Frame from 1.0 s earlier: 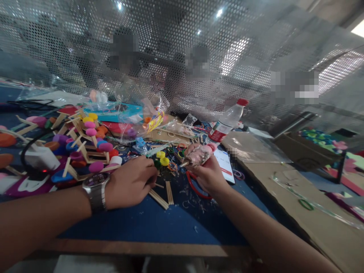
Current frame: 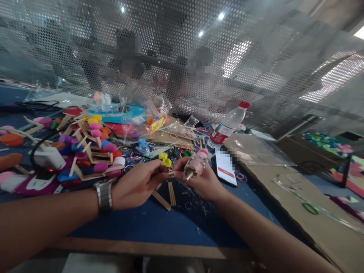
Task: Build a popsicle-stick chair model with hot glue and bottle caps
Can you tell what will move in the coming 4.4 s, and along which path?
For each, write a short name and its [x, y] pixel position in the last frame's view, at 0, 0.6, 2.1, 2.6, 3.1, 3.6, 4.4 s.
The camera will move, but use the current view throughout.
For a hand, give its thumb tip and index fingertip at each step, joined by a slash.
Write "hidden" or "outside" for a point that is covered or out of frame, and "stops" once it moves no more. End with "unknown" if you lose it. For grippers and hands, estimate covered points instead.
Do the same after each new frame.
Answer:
pink hot glue gun: [196, 164] [195, 163] [199, 153] [198, 154] [192, 167] [194, 172] [206, 166]
short wooden stick: [169, 174] [170, 172] [165, 167] [164, 177] [168, 184] [169, 191] [174, 180]
left hand: [169, 173]/[165, 181] [173, 175]/[167, 175] [165, 160]/[166, 162] [167, 167]/[169, 173] [171, 175]/[166, 178] [180, 183]/[165, 175] [178, 195]/[178, 176]
right hand: [171, 177]/[179, 173] [171, 176]/[179, 172] [175, 168]/[182, 163] [175, 167]/[183, 163] [168, 185]/[176, 177] [173, 192]/[177, 178] [179, 179]/[186, 174]

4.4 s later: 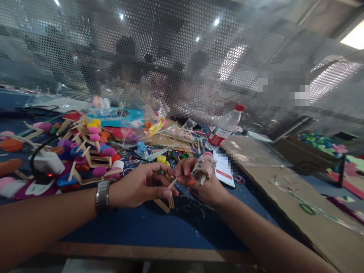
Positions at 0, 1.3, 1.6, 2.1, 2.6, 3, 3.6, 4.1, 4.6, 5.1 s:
pink hot glue gun: [203, 168] [195, 186] [197, 186] [199, 184] [199, 159] [197, 164] [194, 166] stops
short wooden stick: [172, 184] [171, 184] [170, 186] [172, 186] [165, 168] [167, 174] stops
left hand: [176, 198]/[176, 179] [177, 197]/[178, 183] [178, 197]/[176, 186] [176, 199]/[176, 186] [168, 177]/[167, 158] [169, 184]/[169, 164] [171, 186]/[170, 165] stops
right hand: [177, 182]/[184, 177] [176, 189]/[181, 182] [176, 192]/[180, 184] [176, 188]/[182, 183] [179, 175]/[189, 165] [181, 174]/[188, 163] stops

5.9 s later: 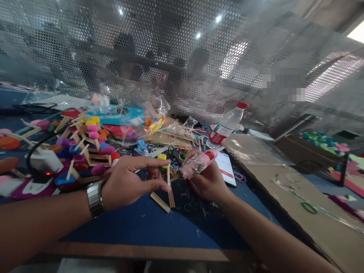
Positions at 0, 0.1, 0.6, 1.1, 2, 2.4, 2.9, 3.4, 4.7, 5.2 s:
pink hot glue gun: [196, 165] [196, 165] [196, 164] [196, 163] [197, 161] [198, 160] [199, 159] stops
right hand: [182, 170]/[187, 163] [182, 170]/[187, 163] [182, 169]/[187, 162] [183, 168]/[188, 162] [184, 166]/[189, 161] stops

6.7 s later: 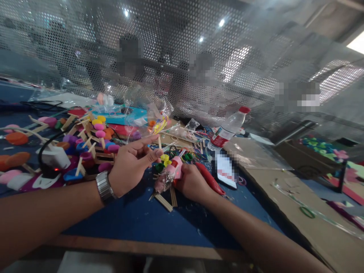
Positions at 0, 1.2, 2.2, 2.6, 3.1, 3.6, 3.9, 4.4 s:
pink hot glue gun: [168, 176] [199, 160] [202, 167] [204, 174] [214, 185] [211, 193] [209, 193] [208, 195]
short wooden stick: [160, 143] [175, 172] [177, 178] [178, 179] [173, 170] [174, 173] stops
left hand: [170, 154]/[162, 137] [179, 184]/[181, 167] [178, 193]/[181, 172] [177, 194]/[182, 172] [175, 180]/[178, 160] [176, 182]/[182, 162] [177, 183]/[182, 164] [176, 182]/[182, 168]
right hand: [167, 182]/[173, 182] [175, 173]/[189, 169] [174, 185]/[187, 175] [174, 179]/[189, 176] [177, 183]/[195, 179] [175, 186]/[192, 184] stops

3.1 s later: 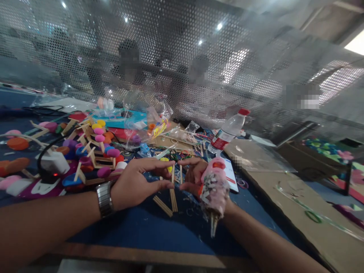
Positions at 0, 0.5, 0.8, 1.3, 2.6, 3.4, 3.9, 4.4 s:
pink hot glue gun: [214, 190] [211, 198] [210, 198] [208, 200] [208, 204] stops
short wooden stick: [173, 174] [174, 177] [174, 177] [174, 178] [174, 179] stops
short wooden stick: [181, 174] [177, 177] [177, 177] [177, 178] stops
left hand: [175, 184]/[178, 164] [176, 187]/[182, 166] [176, 187]/[181, 168] [176, 186]/[181, 172] [174, 187]/[181, 169] [173, 188]/[182, 169] [174, 188]/[181, 171] [174, 189]/[181, 173]
right hand: [177, 187]/[195, 183] [175, 191]/[192, 188] [174, 191]/[192, 189] [175, 191]/[192, 189] [175, 193]/[192, 190] stops

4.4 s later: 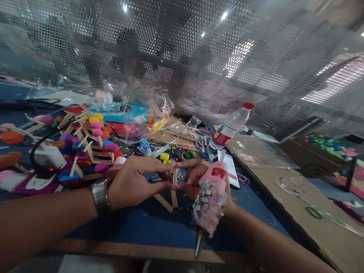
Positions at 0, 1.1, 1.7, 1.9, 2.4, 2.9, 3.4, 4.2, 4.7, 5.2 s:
pink hot glue gun: [210, 200] [208, 196] [201, 160] [200, 160] stops
short wooden stick: [173, 177] [173, 175] [168, 171] [167, 168] [171, 171] stops
short wooden stick: [176, 177] [175, 175] [171, 171] [169, 168] [173, 170] stops
left hand: [174, 185]/[181, 169] [176, 185]/[179, 165] [168, 179]/[170, 162] [167, 178]/[170, 160] [173, 182]/[171, 162] [175, 184]/[172, 163] stops
right hand: [176, 186]/[189, 186] [176, 186]/[189, 184] [178, 174]/[187, 165] [182, 173]/[189, 163] [182, 170]/[192, 166] [183, 170]/[191, 166] [183, 170]/[192, 168] stops

